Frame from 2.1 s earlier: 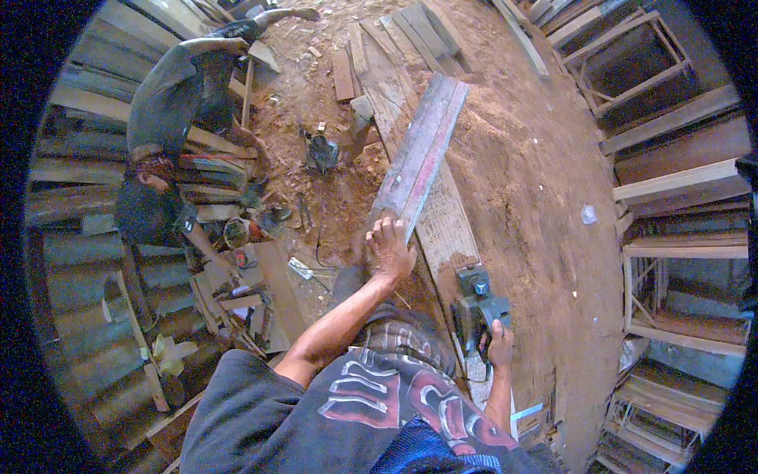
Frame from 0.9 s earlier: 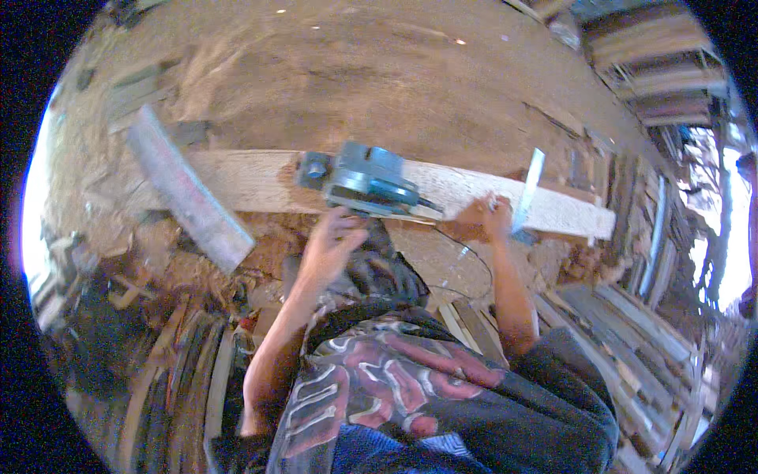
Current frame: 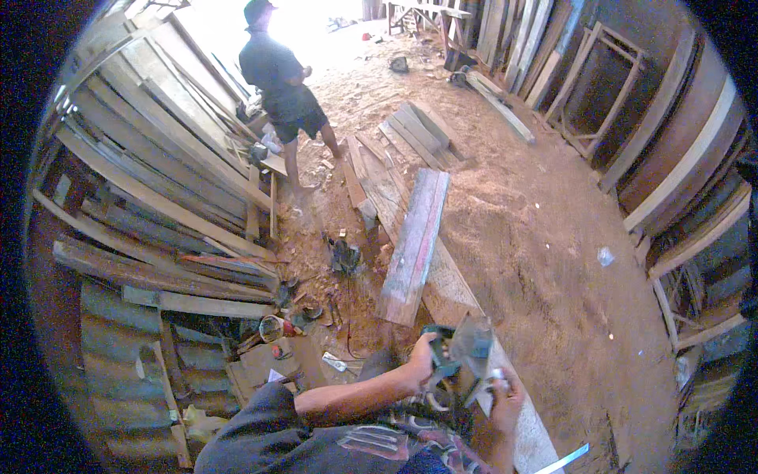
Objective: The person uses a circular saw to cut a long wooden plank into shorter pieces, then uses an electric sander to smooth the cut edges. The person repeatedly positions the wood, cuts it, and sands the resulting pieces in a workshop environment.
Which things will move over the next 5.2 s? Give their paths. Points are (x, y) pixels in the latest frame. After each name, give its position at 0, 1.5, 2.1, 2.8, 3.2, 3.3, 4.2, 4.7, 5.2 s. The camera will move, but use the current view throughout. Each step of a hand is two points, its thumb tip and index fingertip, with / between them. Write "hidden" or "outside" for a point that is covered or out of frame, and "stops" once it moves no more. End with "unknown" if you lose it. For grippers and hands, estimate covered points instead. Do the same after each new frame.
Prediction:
teal electric hand planer: (459, 359) (442, 355) (445, 352) (430, 348) (429, 346) (428, 347) (428, 345) (471, 346) (478, 346)
small white wax piece: (496, 377) (452, 376) (445, 373) (470, 332) (470, 321) (471, 307) (466, 307) hidden hidden
left hand: (438, 332)/(450, 341) (427, 366)/(414, 360) (426, 365)/(411, 359) (408, 359)/(399, 349) (409, 361)/(400, 346) (407, 361)/(397, 346) (410, 356)/(407, 350) (475, 338)/(471, 334) (494, 376)/(486, 365)
right hand: (493, 384)/(498, 372) (456, 372)/(455, 367) (452, 371)/(454, 362) (473, 337)/(475, 332) (468, 320)/(469, 316) (469, 317)/(470, 314) (466, 312)/(467, 312) (532, 424)/(539, 425) (532, 436)/(540, 439)

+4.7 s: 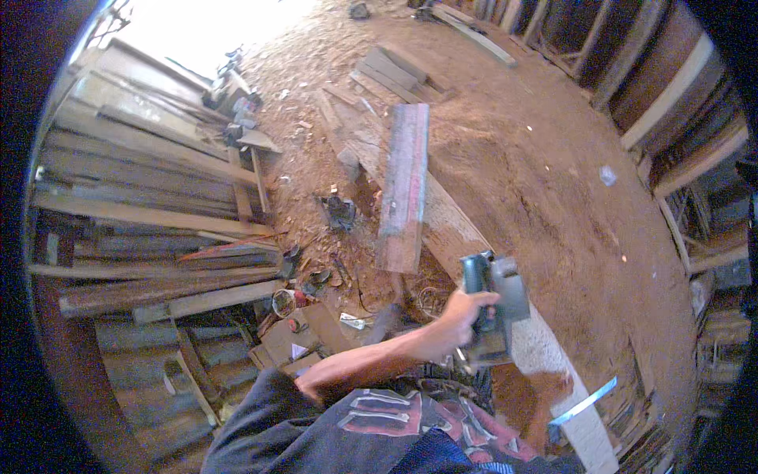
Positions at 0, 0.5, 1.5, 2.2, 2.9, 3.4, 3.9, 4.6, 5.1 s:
short weathered wooden plank with red stripe: (404, 187) (404, 187) (392, 182) (373, 166) (369, 157) (368, 162) (378, 171) (413, 191) (411, 191)
teal electric hand planer: (491, 305) (497, 298) (493, 292) (494, 291) (494, 290) (494, 289) (494, 289) (514, 312) (517, 311)
left hand: (495, 296)/(489, 290) (517, 329)/(507, 316) (403, 240)/(407, 232) (324, 179)/(373, 141) (318, 166)/(359, 128) (316, 168)/(362, 133) (333, 184)/(376, 159) (446, 224)/(401, 223) (457, 206)/(406, 198)
right hand: (557, 371)/(565, 371) (559, 385)/(567, 386) (506, 304)/(513, 292) (509, 304)/(515, 294) (508, 304)/(514, 295) (507, 306)/(513, 295) (509, 305)/(516, 295) (532, 325)/(531, 325) (534, 328)/(534, 324)

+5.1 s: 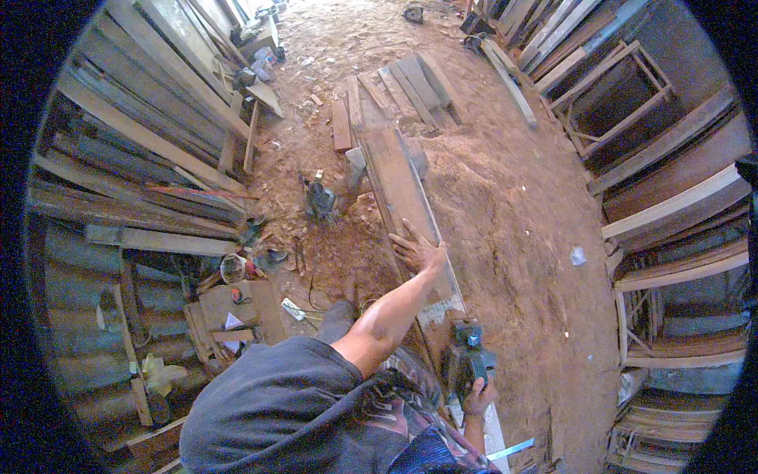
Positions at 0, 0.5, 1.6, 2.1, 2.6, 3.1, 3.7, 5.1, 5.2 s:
left hand: (443, 243)/(400, 220) (442, 247)/(399, 222) (307, 324)/(298, 321) (304, 326)/(297, 324) (306, 329)/(299, 327) (372, 275)/(377, 267) (404, 259)/(366, 207) (403, 259)/(392, 256) (403, 259)/(393, 256)
right hand: (479, 378)/(479, 373) (480, 376)/(488, 368) (415, 304)/(448, 269) (415, 305)/(450, 277) (417, 304)/(450, 272) (424, 295)/(408, 279) (466, 226)/(408, 201) (482, 369)/(470, 376) (481, 368)/(470, 376)

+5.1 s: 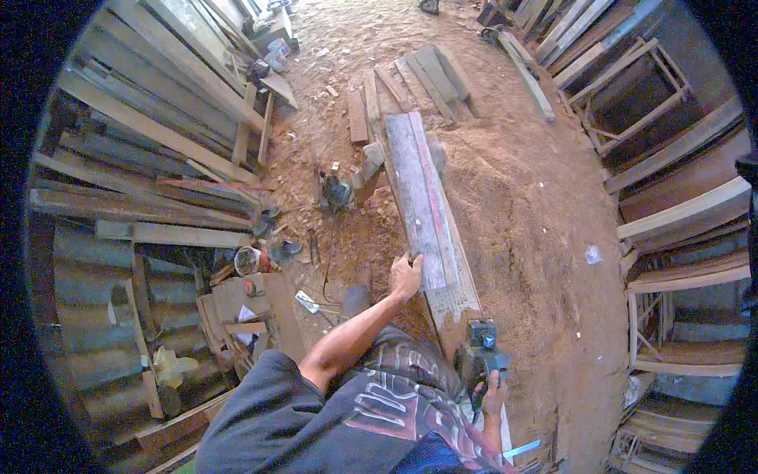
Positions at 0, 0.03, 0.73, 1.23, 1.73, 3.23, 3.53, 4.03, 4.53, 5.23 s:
short weathered wooden plank with red stripe: (422, 199) (422, 199) (421, 196) (419, 192) (422, 192) (417, 184) (420, 191) stops
teal electric hand planer: (482, 358) (482, 358) (465, 305) (448, 263) (459, 303) (442, 224) (463, 301) (430, 189) (454, 300) (393, 139)
cream power cord: hidden hidden hidden hidden hidden (433, 327) (435, 318) (438, 302) (408, 345) (388, 278)
left hand: (420, 257)/(409, 253) (421, 257)/(410, 254) (416, 256)/(413, 252) (417, 256)/(412, 252) (418, 256)/(413, 252) (417, 260)/(415, 258) (416, 308)/(416, 304) (414, 334)/(415, 329) (382, 329)/(379, 323) (369, 296)/(366, 293)
right hand: (495, 371)/(484, 376) (495, 370)/(483, 376) (465, 326)/(477, 314) (466, 268)/(469, 257) (478, 330)/(475, 328) (466, 235)/(466, 240) (487, 325)/(480, 325) (458, 186)/(460, 194) (481, 328)/(472, 339) (414, 138)/(422, 151)

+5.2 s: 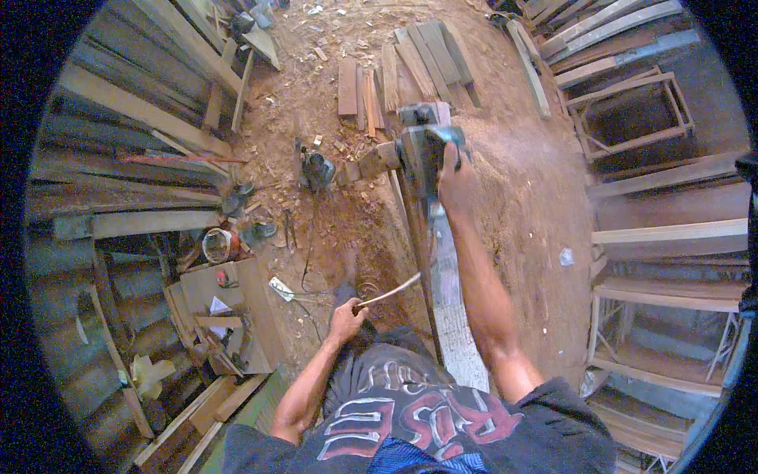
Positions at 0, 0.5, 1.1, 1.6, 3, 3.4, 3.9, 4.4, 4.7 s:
teal electric hand planer: (429, 148) (434, 186) (416, 100) (441, 214) (421, 100) (443, 229) (420, 113) (438, 224) (480, 329)
cream power cord: (391, 292) (380, 281) (384, 248) (375, 310) (387, 250) (376, 318) (385, 264) (365, 307) (413, 343)
left hand: (367, 308)/(362, 303) (353, 292)/(349, 288) (361, 283)/(355, 277) (346, 294)/(344, 289) (348, 285)/(353, 272) (338, 297)/(345, 289) (344, 292)/(350, 282) (333, 289)/(337, 280) (383, 241)/(367, 226)
right hand: (450, 147)/(450, 160) (452, 197)/(461, 186) (432, 94)/(447, 97) (454, 234)/(463, 226) (431, 97)/(446, 97) (456, 254)/(464, 247) (437, 112)/(449, 114) (455, 233)/(450, 238) (503, 342)/(490, 353)

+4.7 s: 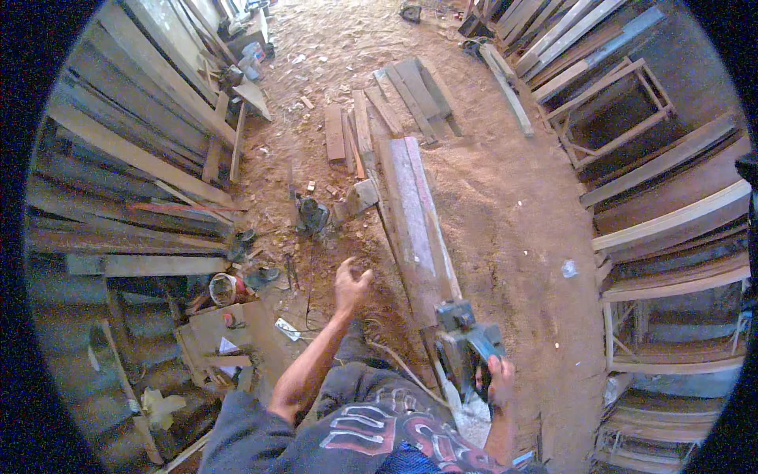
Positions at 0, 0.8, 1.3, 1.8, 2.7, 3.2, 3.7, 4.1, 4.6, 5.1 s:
short weathered wooden plank with red stripe: (418, 231) (414, 275) (418, 254) (418, 256) (418, 246) (420, 248) (420, 247) (421, 248) (423, 244) (427, 242)
teal electric hand planer: (467, 346) (481, 399) stops
left hand: (370, 274)/(354, 261) (413, 303)/(420, 291) (433, 283)/(385, 263) (446, 268)/(405, 245) (445, 269)/(405, 243) (447, 271)/(403, 243) (446, 276)/(401, 249) (398, 304)/(368, 276) (316, 379)/(302, 378) (339, 355)/(329, 350)
right hand: (490, 356)/(480, 369) (498, 404)/(487, 415) (498, 406)/(489, 413) (497, 406)/(487, 415) (497, 405)/(489, 415) (495, 406)/(487, 412) (494, 409)/(485, 412) (499, 365)/(504, 358) (440, 341)/(474, 312) (442, 335)/(478, 305)

